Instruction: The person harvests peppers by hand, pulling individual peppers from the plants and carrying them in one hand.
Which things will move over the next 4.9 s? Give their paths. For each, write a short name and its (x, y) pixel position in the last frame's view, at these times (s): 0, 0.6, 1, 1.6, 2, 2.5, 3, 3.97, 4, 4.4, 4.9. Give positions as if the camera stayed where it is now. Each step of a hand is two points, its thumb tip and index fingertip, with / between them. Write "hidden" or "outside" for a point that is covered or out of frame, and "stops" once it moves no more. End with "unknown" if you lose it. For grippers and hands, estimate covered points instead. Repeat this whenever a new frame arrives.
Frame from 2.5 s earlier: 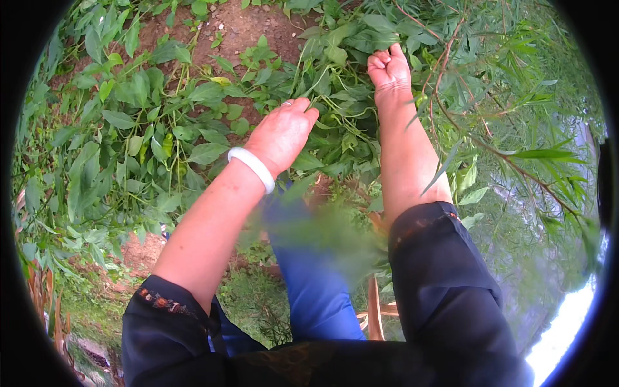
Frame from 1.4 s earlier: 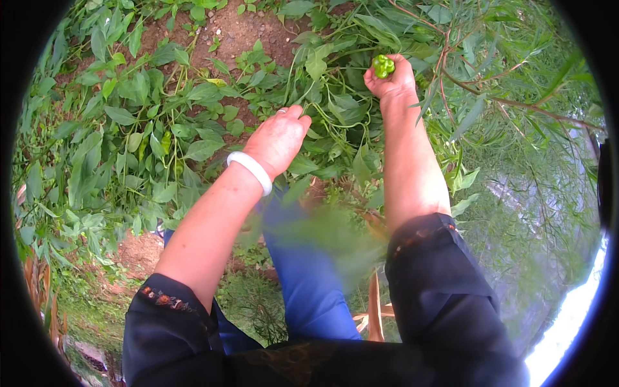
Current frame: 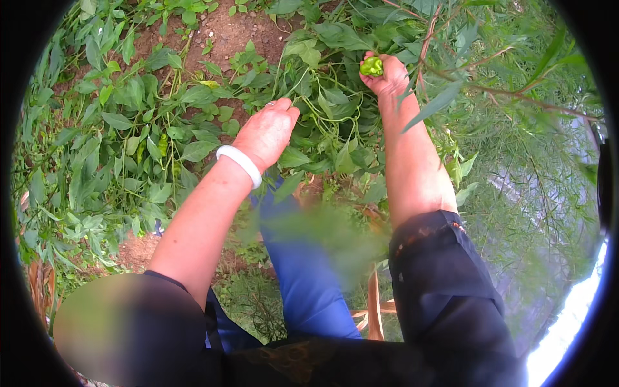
short wrinkled green pepper: (372, 67) (356, 117) hidden hidden hidden hidden hidden hidden hidden (449, 206) (433, 243)
long green pepper: hidden hidden hidden hidden hidden hidden hidden (374, 230) (377, 229) (381, 266) (432, 281)
left hand: (280, 126)/(292, 115) (265, 92)/(280, 79) (255, 99)/(271, 87) (345, 102)/(375, 91) (351, 128)/(358, 120) (362, 145)/(365, 139) (368, 136)/(357, 135) (390, 156)/(384, 144) (392, 162)/(387, 141) (393, 212)/(382, 163) (444, 256)/(433, 241)
right hand: (379, 55)/(369, 52) (349, 95)/(342, 99) (438, 61)/(434, 54) (394, 140)/(389, 115) (372, 168)/(372, 156) (377, 169)/(376, 161) (386, 157)/(386, 148) (481, 202)/(492, 167) (485, 215)/(497, 176) (488, 205)/(508, 163) (403, 109)/(402, 113)

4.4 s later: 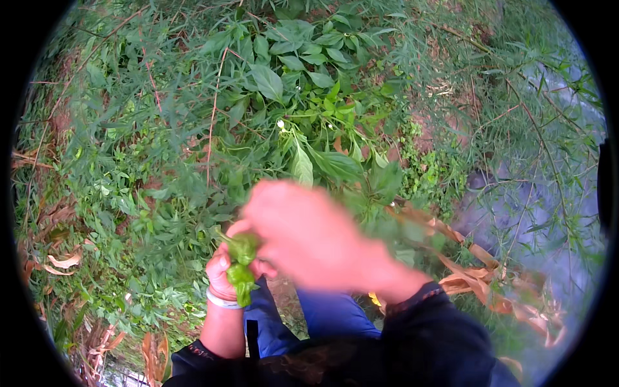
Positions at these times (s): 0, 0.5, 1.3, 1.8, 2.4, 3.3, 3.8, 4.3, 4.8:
short wrinkled green pepper: (243, 248) (295, 263) (300, 193) hidden hidden hidden hidden hidden hidden
long green pepper: (242, 283) (280, 294) hidden hidden hidden hidden hidden hidden hidden
long dry corn leaf: hidden hidden (333, 144) (333, 144) (326, 134) (355, 139) stops
left hand: (221, 258)/(243, 222) (304, 273)/(324, 254) (307, 198)/(312, 193) (266, 222)/(265, 211) (262, 213)/(260, 199) (271, 216)/(269, 202) (266, 213)/(268, 197) (256, 219)/(259, 199) (257, 201)/(256, 186)
right hand: (277, 235)/(261, 196) (342, 110)/(353, 109) (271, 239)/(269, 232) (334, 286)/(322, 279) (328, 161)/(319, 142) (346, 62)/(352, 70) (211, 143)/(208, 137) (187, 195)/(177, 162) (276, 137)/(288, 116)

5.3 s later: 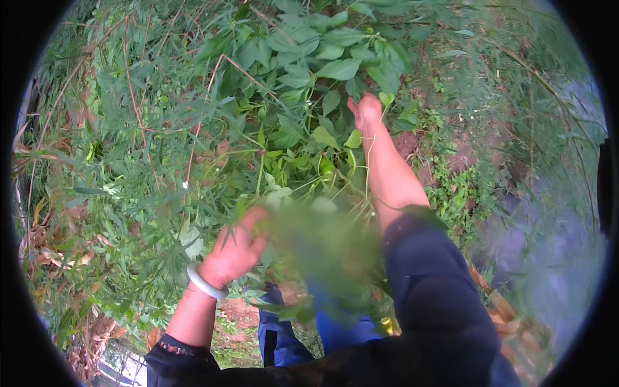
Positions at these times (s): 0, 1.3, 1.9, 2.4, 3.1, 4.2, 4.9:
short wrinkled green pepper: hidden hidden (261, 262) (233, 209) (236, 135) (253, 201) (200, 183)
long green pepper: hidden hidden hidden (227, 283) (205, 196) (237, 249) (187, 232)
left hand: (264, 234)/(266, 216) (278, 257)/(275, 238) (265, 270)/(263, 252) (241, 222)/(199, 158) (231, 126)/(244, 114) (251, 202)/(253, 186) (199, 180)/(203, 164)
right hand: (362, 91)/(358, 88) (239, 161)/(231, 144) (224, 188)/(219, 174) (233, 174)/(232, 161) (257, 136)/(252, 113) (327, 117)/(336, 98) (223, 240)/(244, 207)

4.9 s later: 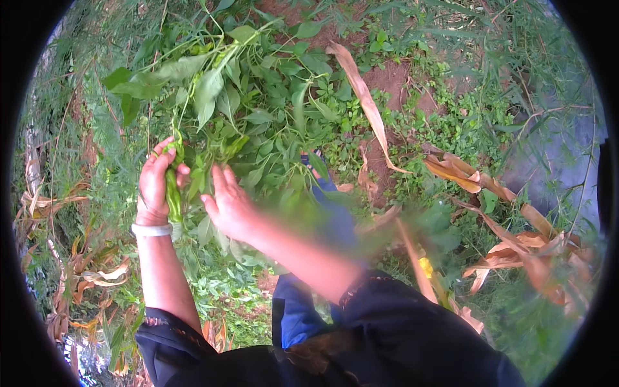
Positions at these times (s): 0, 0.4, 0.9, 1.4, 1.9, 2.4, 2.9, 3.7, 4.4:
short wrinkled green pepper: (175, 153) (182, 150) (184, 152) (209, 255) (276, 180) (261, 140) (256, 147) (263, 152) (294, 185)
long green pepper: (173, 196) (181, 195) (182, 197) (218, 295) (227, 256) (237, 222) (247, 194) hidden hidden
long dry corn leaf: (365, 100) (365, 100) (365, 100) (365, 100) (365, 100) (365, 100) (418, 91) (377, 124) (377, 124)
left hand: (171, 149)/(175, 138) (178, 147)/(183, 135) (180, 150)/(183, 137) (202, 260)/(205, 232) (279, 186)/(262, 152) (267, 142)/(248, 108) (261, 151)/(243, 116) (267, 153)/(247, 120) (294, 193)/(285, 162)
right hand: (206, 197)/(221, 165) (232, 204)/(241, 172) (349, 102)/(365, 78) (252, 223)/(260, 186) (178, 183)/(192, 141) (330, 125)/(326, 117) (420, 115)/(428, 111) (338, 90)/(338, 92) (345, 104)/(343, 105)

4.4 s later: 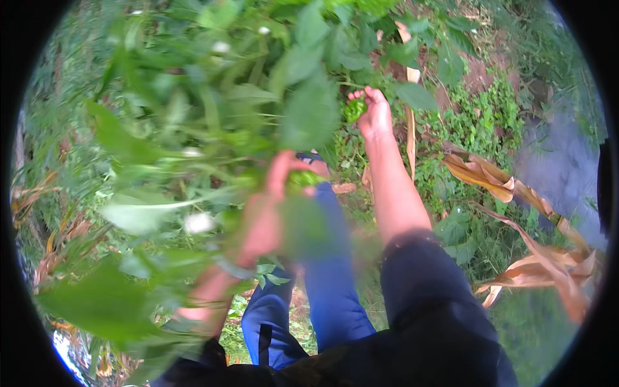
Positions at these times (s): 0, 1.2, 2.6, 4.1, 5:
left hand: (302, 192)/(293, 147) (305, 322)/(288, 297) (242, 366)/(229, 339) (251, 332)/(254, 326) (278, 352)/(279, 344)
right hand: (368, 87)/(365, 88) (382, 115)/(374, 123) (223, 354)/(230, 349) (239, 342)/(256, 341) (256, 344)/(278, 341)

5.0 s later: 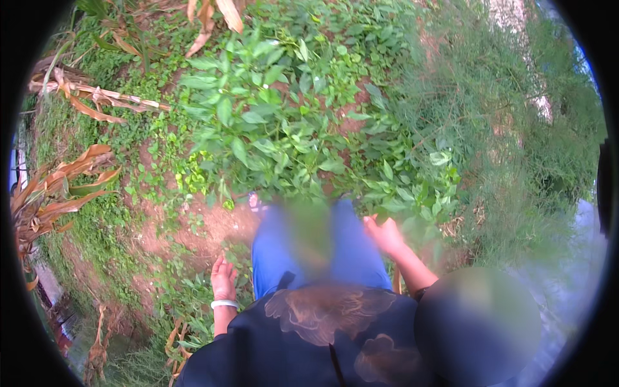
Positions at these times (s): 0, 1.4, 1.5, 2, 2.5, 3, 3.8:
left hand: (224, 261)/(222, 256) (261, 175)/(259, 169) (258, 174)/(257, 169) (303, 163)/(299, 162) (356, 134)/(359, 132) (356, 112)/(345, 110) (292, 162)/(280, 158)
right hand: (365, 219)/(367, 228) (329, 149)/(327, 148) (326, 147)/(323, 148) (333, 132)/(323, 132) (343, 131)/(335, 134) (322, 136)/(315, 140) (315, 136)/(309, 138)

